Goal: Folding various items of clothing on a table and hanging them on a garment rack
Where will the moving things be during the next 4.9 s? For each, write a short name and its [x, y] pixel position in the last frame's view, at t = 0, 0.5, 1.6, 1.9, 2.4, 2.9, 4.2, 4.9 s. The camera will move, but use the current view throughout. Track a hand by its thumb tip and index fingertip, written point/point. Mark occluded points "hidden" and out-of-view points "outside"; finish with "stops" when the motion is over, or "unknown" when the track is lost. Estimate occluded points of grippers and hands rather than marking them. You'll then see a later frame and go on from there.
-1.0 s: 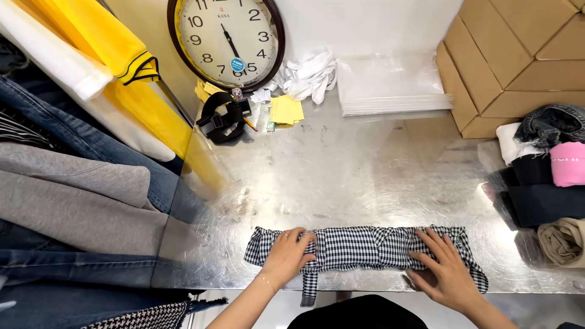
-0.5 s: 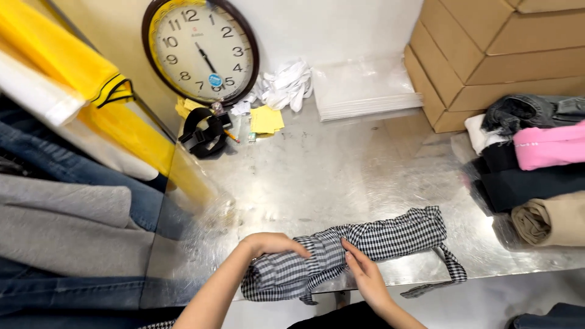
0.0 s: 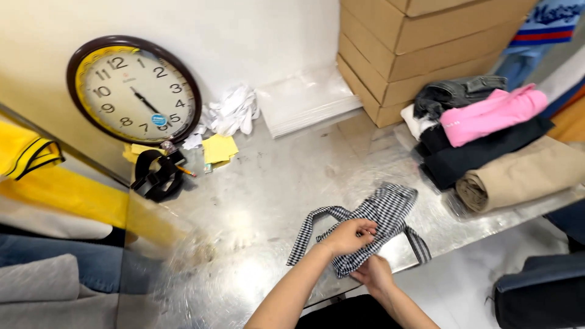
black-and-white gingham garment: [370, 227] [367, 225] [486, 165] [491, 159] [478, 141] stops
mustard yellow sleeveless top: [571, 119] [571, 119] [571, 119] [571, 119] [571, 119] [571, 119] outside outside
left hand: [372, 239]/[377, 228] [353, 242]/[354, 235] [497, 146]/[471, 142] [499, 145]/[462, 147] [550, 163]/[539, 155] outside outside outside
right hand: [363, 252]/[356, 250] [385, 202]/[403, 199] [545, 122]/[545, 128] [571, 122]/outside outside outside outside outside

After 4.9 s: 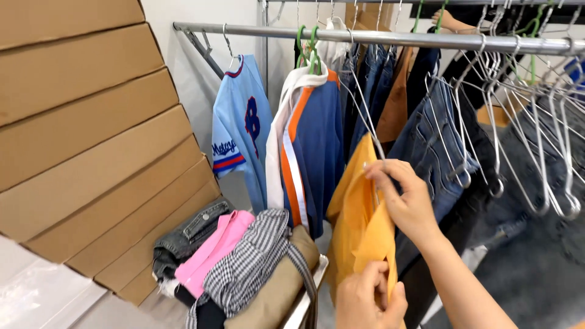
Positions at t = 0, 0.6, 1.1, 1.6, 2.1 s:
mustard yellow sleeveless top: [364, 224] [386, 294] [387, 280] [369, 250] [349, 240]
silver wire hanger: [369, 168] [390, 211] [366, 179] [427, 130] [402, 105]
left hand: [394, 282]/[389, 274] outside [397, 280]/[374, 284] [367, 219]/[369, 227] [347, 209]/[344, 212]
right hand: [373, 175]/[366, 178] [387, 219]/[386, 227] [365, 182]/[367, 190] [414, 60]/[402, 72] [420, 49]/[409, 59]

